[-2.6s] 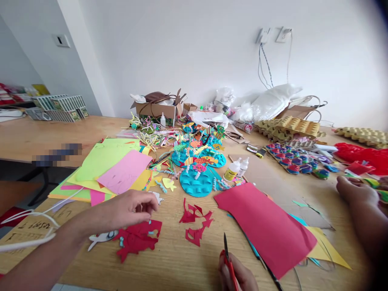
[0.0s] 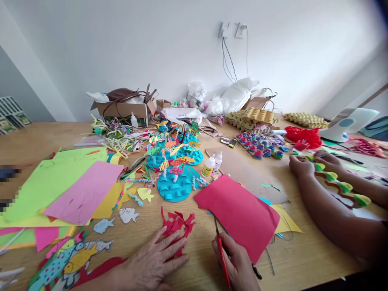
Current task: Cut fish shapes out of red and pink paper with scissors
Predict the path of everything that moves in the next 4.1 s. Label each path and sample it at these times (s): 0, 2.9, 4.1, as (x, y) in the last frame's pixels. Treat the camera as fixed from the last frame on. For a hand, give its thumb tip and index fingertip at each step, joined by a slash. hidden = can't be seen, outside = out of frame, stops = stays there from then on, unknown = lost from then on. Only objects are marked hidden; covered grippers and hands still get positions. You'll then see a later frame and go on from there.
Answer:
red-handled scissors: (221, 249) (223, 232) (272, 240)
pink paper sheet with fish drawings: (85, 192) (114, 198) (207, 239)
left hand: outside/(191, 260) (95, 168)/(106, 147) (135, 242)/(171, 215)
right hand: (213, 240)/(215, 252) (217, 231)/(208, 238) (246, 238)/(247, 248)

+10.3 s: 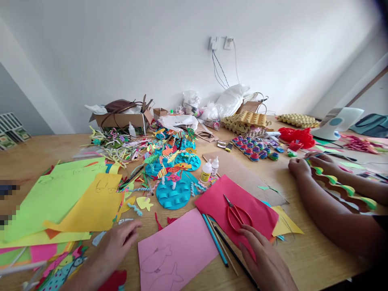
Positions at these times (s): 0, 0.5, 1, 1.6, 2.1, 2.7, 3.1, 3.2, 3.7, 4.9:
pink paper sheet with fish drawings: (176, 252) (176, 252) (176, 252) (176, 252) (176, 252) (176, 252) (173, 262) (171, 263) (173, 261) (172, 245)
translucent pen with black end: hidden hidden (146, 196) (140, 215) (188, 225) (210, 241) (206, 263) (204, 263) (220, 275) (179, 267)
left hand: (137, 230)/(146, 227) (157, 195)/(157, 191) (146, 204)/(148, 204) (139, 239)/(143, 235) (159, 264)/(178, 252) (151, 188)/(154, 184) (147, 263)/(160, 261) outside/(162, 290) outside/(160, 279) (133, 263)/(147, 279)

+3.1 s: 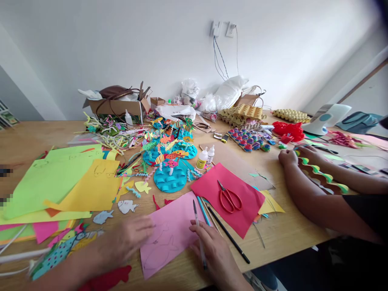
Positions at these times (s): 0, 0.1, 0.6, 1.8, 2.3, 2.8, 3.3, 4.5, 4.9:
pink paper sheet with fish drawings: (172, 231) (170, 233) (171, 232) (171, 220) stops
translucent pen with black end: (199, 234) (198, 236) (212, 242) (175, 238) (173, 240) stops
left hand: (147, 235)/(158, 234) (141, 274)/(160, 256) (141, 260)/(159, 249) (134, 236)/(146, 249) (134, 239)/(145, 251) stops
right hand: (195, 239)/(189, 229) (194, 245)/(187, 230) (200, 238)/(195, 241) (160, 234)/(157, 235) (158, 236)/(152, 235) (157, 236)/(151, 236) (158, 238)/(153, 242) (156, 236)/(152, 236) (157, 236)/(152, 238)

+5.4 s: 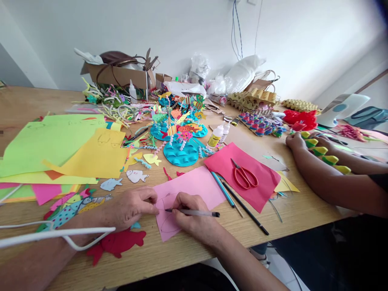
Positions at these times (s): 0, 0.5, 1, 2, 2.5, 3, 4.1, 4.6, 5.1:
right hand: (178, 212)/(175, 216) (171, 205)/(166, 205) (175, 209)/(173, 214) (172, 209)/(168, 211) (172, 210)/(168, 211) stops

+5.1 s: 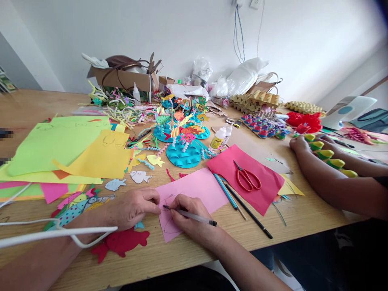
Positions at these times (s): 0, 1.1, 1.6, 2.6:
translucent pen with black end: (190, 215) (191, 215) (199, 209) (186, 211)

